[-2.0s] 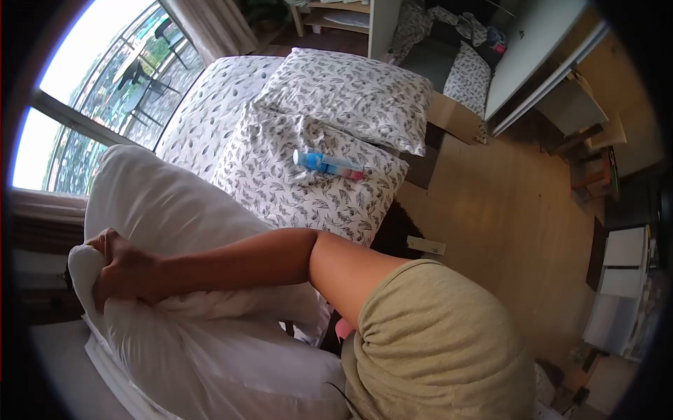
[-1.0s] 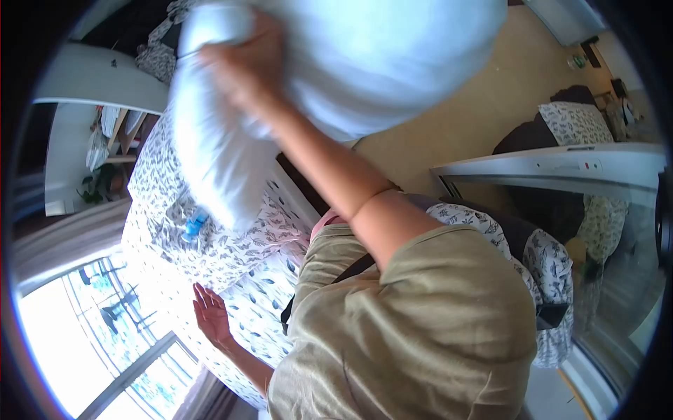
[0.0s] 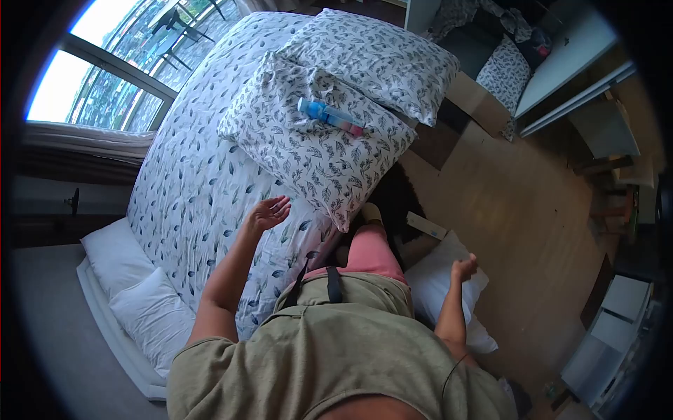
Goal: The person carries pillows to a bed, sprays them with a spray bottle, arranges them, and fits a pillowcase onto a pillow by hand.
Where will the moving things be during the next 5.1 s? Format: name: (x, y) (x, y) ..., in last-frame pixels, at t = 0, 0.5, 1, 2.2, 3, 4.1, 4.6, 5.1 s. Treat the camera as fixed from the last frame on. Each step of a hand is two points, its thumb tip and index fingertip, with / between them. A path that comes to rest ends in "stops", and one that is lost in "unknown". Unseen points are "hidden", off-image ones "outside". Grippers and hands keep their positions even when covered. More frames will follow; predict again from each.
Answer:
leaf-print pillow: (316, 147) (310, 137) (214, 161) (226, 256) (152, 315) (167, 332) (174, 325) (183, 312)
blue spray can: (330, 117) (313, 112) (339, 78) (237, 226) (226, 214) (219, 241) stops
left hand: (277, 194)/(283, 193) (308, 169)/(310, 178) (196, 212)/(186, 219) (268, 265)/(263, 256) (154, 353)/(154, 355) (153, 360)/(147, 364) (125, 363)/(124, 373) (123, 362)/(123, 373)
right hand: (461, 259)/(472, 253) (315, 119)/(313, 97) (325, 77)/(328, 62) (222, 233)/(223, 224) (221, 218)/(224, 207) (133, 294)/(126, 293) (129, 316)/(127, 315) (95, 287)/(99, 281)

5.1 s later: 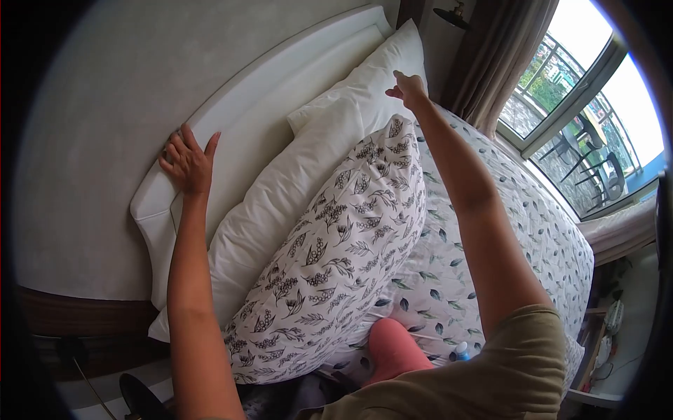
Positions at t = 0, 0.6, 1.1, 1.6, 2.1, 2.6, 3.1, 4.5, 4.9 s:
leaf-print pillow: (331, 257) (331, 257) (331, 257) (331, 257) (331, 257) (328, 248) (314, 255) (323, 257) (323, 257)
white cased pillow: (268, 210) (268, 210) (268, 210) (263, 205) (277, 202) (292, 184) (256, 198) (248, 210) (257, 206)
white cased pillow: (373, 84) (367, 102) (376, 93) (411, 86) stops
left hand: (214, 131)/(183, 128) (214, 125)/(184, 116) (214, 127)/(186, 117) (211, 283)/(187, 266) (199, 289)/(180, 283) (239, 353)/(235, 359) (173, 317)/(176, 320) (153, 319)/(156, 322) (149, 316)/(150, 315)
right hand: (392, 67)/(396, 78) (394, 46)/(399, 47) (379, 45)/(391, 36) (329, 100)/(327, 93) (352, 87)/(354, 74) (386, 116)/(386, 115) (347, 104)/(347, 111) (328, 75)/(323, 68) (328, 84)/(330, 83)

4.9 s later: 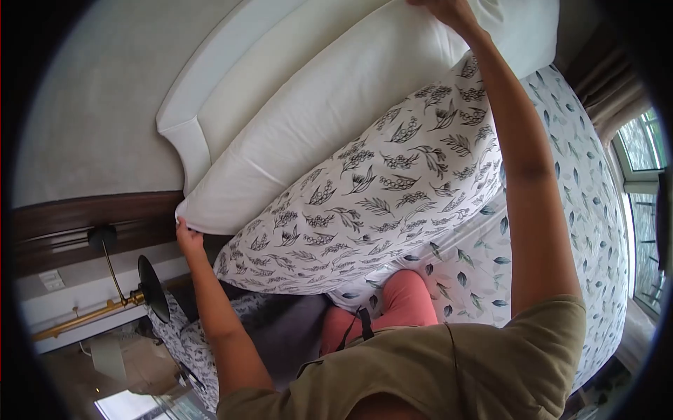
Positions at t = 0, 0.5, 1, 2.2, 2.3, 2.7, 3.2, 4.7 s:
white cased pillow: (316, 115) (361, 99) stops
left hand: (178, 212)/(182, 209) (220, 262)/(213, 243) (236, 274)/(230, 269) outside outside outside outside unknown
right hand: outside (447, 106)/(393, 87) (447, 101)/(453, 82) outside outside outside outside outside

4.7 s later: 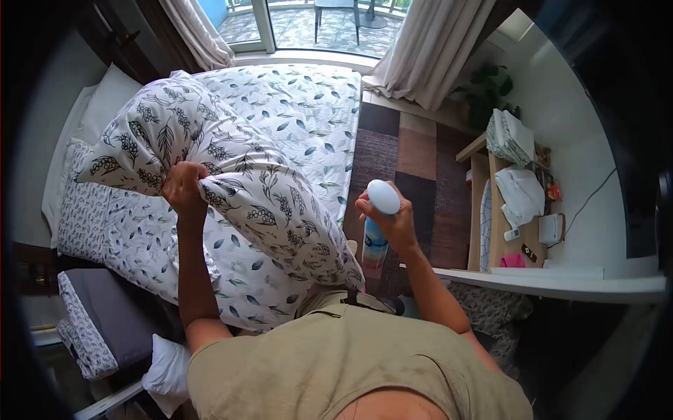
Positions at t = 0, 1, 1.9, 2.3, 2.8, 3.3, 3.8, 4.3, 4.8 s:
leaf-print pillow: (231, 173) (300, 69) (303, 21) outside (215, 11) (180, 35) (152, 70) (256, 187) (256, 187)
blue spray can: (377, 226) (333, 98) hidden hidden (260, 120) stops
left hand: (204, 166)/(199, 175) (264, 43)/(261, 52) outside (235, 37)/(222, 35) (210, 4)/outside (181, 9)/(177, 10) (115, 70)/(114, 75) (146, 82)/(142, 86) (148, 74)/(146, 78)
right hand: (361, 201)/(368, 192) (326, 79)/(329, 81) (323, 38)/(318, 40) outside outside (186, 6)/(175, 7) (142, 53)/(139, 55) (104, 99)/(101, 98) (94, 98)/(90, 100)

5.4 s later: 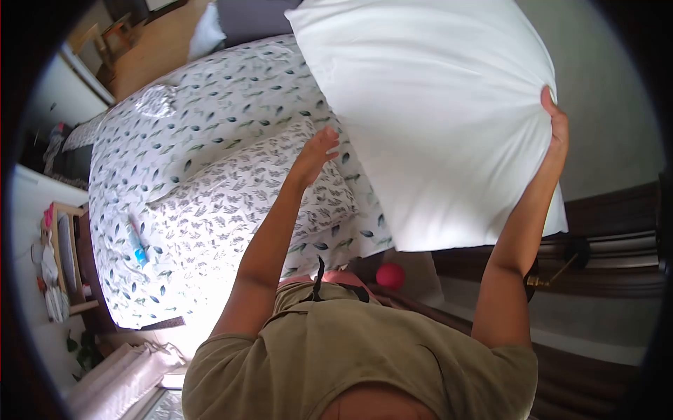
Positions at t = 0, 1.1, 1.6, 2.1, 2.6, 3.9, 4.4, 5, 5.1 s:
white cased pillow: (431, 121) (225, 123) (219, 133) (193, 197) (234, 210) (208, 252) (196, 249) (191, 230) (191, 232)
left hand: (331, 132)/(334, 127) (137, 203)/(141, 181) (156, 246)/(138, 207) (256, 251)/(252, 243) (205, 288)/(205, 286) (69, 294)/(73, 283) (88, 282)/(91, 273) (106, 267)/(106, 264) (105, 263)/(104, 264)
right hand: (540, 84)/(521, 82) (359, 21)/(338, 32) (328, 24)/(330, 33) (193, 145)/(186, 127) (288, 240)/(280, 216) (350, 95)/(357, 97) (277, 167)/(277, 144) (192, 311)/(180, 291) (190, 316)/(181, 295)

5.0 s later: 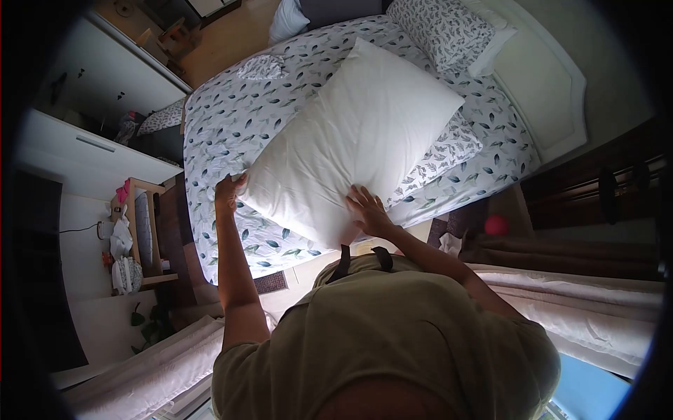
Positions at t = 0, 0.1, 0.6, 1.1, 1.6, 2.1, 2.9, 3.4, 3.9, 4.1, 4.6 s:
white cased pillow: (352, 142) (352, 144) (356, 145) (368, 150) (372, 150) (369, 153) (197, 191) (173, 398) (171, 375) (151, 356) (133, 321)
left hand: (245, 171)/(242, 174) (246, 167)/(240, 172) (240, 112)/(244, 110) (296, 167)/(283, 154) (286, 191)/(295, 179) (296, 195)/(311, 183) (108, 373)/(84, 325) (147, 368)/(146, 359) (170, 374)/(154, 371) (152, 359)/(140, 356) (130, 322)/(128, 323)
right hand: (355, 217)/(348, 191) (352, 223)/(345, 198) (303, 175)/(309, 161) (319, 205)/(325, 199) (424, 162)/(428, 159) (420, 168)/(411, 176) (340, 94)/(318, 102) (173, 356)/(136, 344) (167, 375)/(147, 373) (142, 344)/(126, 348) (120, 311)/(116, 315)

